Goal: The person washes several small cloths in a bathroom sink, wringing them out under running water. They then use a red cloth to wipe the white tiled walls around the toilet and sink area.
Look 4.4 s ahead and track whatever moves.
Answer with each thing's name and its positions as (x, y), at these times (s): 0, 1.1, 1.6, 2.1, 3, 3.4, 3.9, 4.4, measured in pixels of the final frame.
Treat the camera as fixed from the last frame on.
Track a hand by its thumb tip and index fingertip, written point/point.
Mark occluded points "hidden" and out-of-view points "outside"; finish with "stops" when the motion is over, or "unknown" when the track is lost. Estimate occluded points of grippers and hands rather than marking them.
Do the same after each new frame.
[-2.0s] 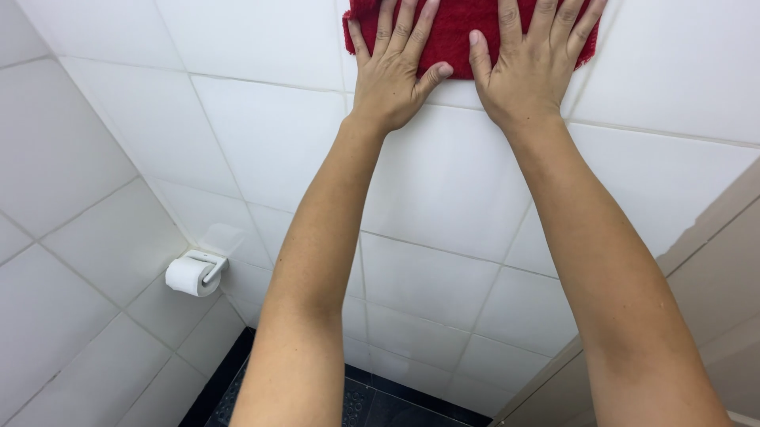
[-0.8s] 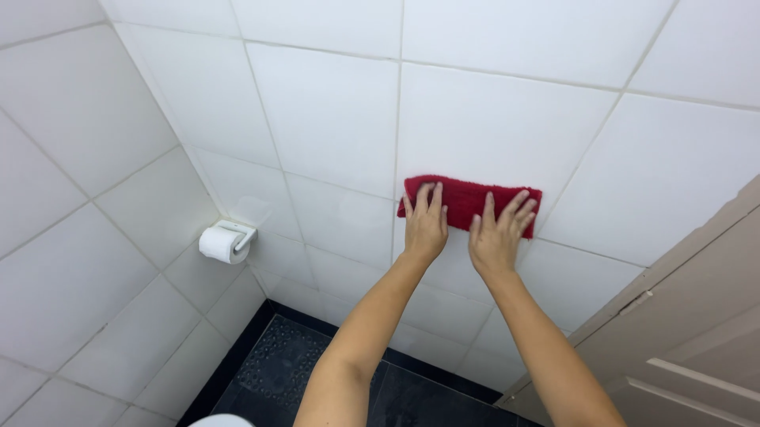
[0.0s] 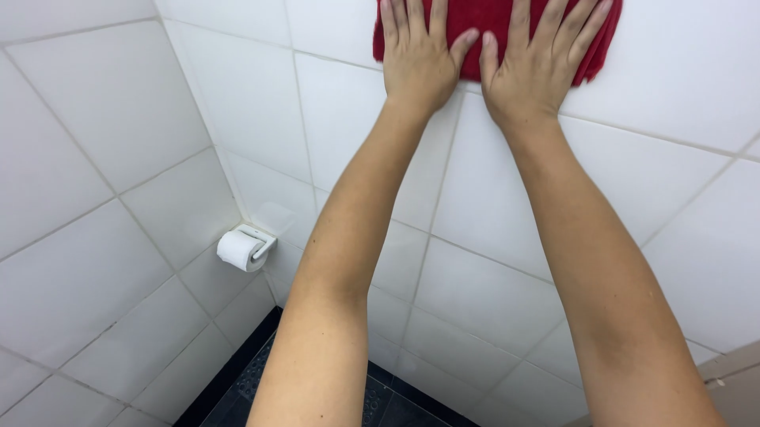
red cloth: (487, 26) (409, 166) (395, 108) (159, 3) (178, 139) (334, 184) (282, 110) (185, 11)
left hand: (475, 29)/outside (407, 179)/(378, 144) (383, 111)/(361, 74) (159, 22)/outside (183, 149)/(138, 126) (337, 195)/(306, 171) (295, 128)/(258, 99) (197, 29)/outside
right hand: (485, 40)/outside (415, 182)/(422, 151) (385, 141)/(413, 95) (140, 38)/outside (182, 164)/(158, 114) (339, 206)/(331, 172) (285, 133)/(269, 87) (196, 39)/outside

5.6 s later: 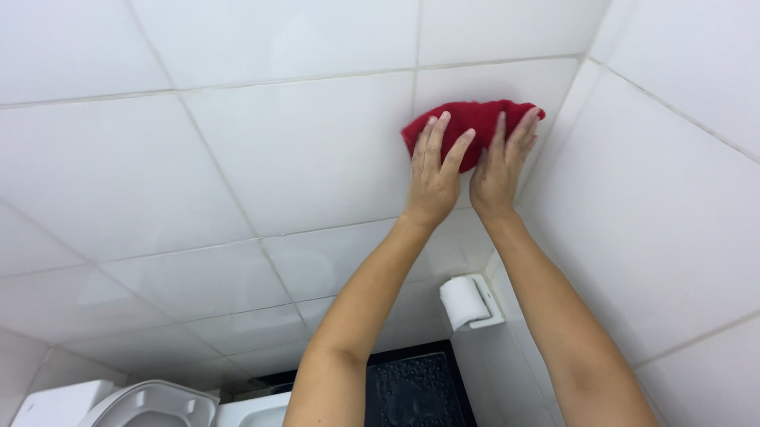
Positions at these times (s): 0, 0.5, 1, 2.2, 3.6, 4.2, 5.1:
red cloth: (470, 130) (471, 65) outside (280, 199) (213, 197) (163, 94) outside
left hand: (452, 154)/(469, 130) (452, 95)/(467, 51) (395, 1)/outside (237, 222)/(258, 197) (207, 232)/(189, 207) (160, 133)/(131, 90) outside
right hand: (491, 145)/(507, 111) (479, 64)/(525, 19) outside (283, 223)/(289, 191) (229, 221)/(213, 195) (184, 129)/(153, 81) outside

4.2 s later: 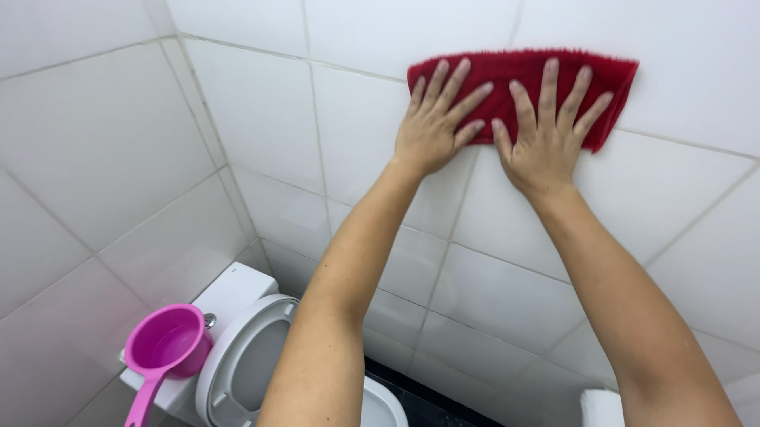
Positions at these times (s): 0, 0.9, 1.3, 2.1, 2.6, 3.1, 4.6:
red cloth: (511, 97) (319, 28) (316, 132) (287, 94) (381, 209) (435, 230) (123, 133)
left hand: (484, 127)/(488, 85) (309, 49)/(297, 8) (313, 158)/(301, 128) (296, 133)/(270, 106) (387, 231)/(364, 212) (428, 251)/(427, 244) (142, 174)/(112, 131)
right hand: (499, 131)/(513, 85) (303, 46)/outside (312, 160)/(306, 128) (285, 131)/(264, 94) (389, 229)/(370, 207) (434, 246)/(415, 236) (151, 152)/(132, 123)

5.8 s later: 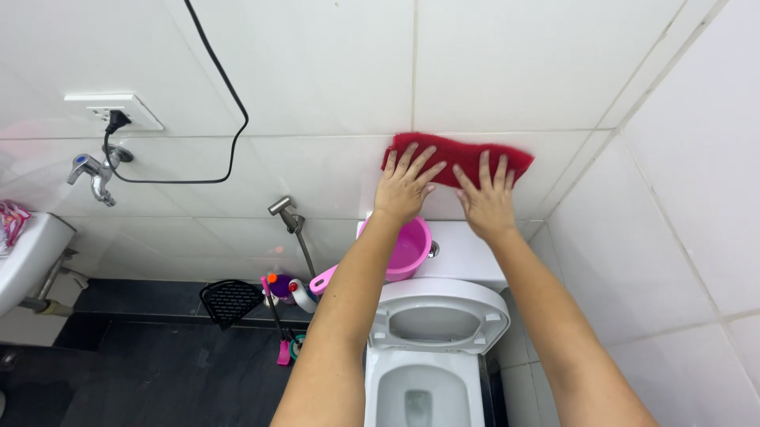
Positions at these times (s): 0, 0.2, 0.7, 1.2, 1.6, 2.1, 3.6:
red cloth: (457, 161) (444, 176) (332, 3) (314, 71) (327, 188) (284, 207) outside
left hand: (434, 188)/(445, 160) (420, 203)/(425, 171) (338, 57)/(308, 7) (323, 112)/(303, 87) (326, 216)/(321, 192) (289, 218)/(284, 198) outside
right hand: (454, 191)/(453, 166) (444, 206)/(445, 180) (335, 43)/outside (321, 93)/(298, 66) (343, 210)/(329, 193) (297, 219)/(277, 199) outside

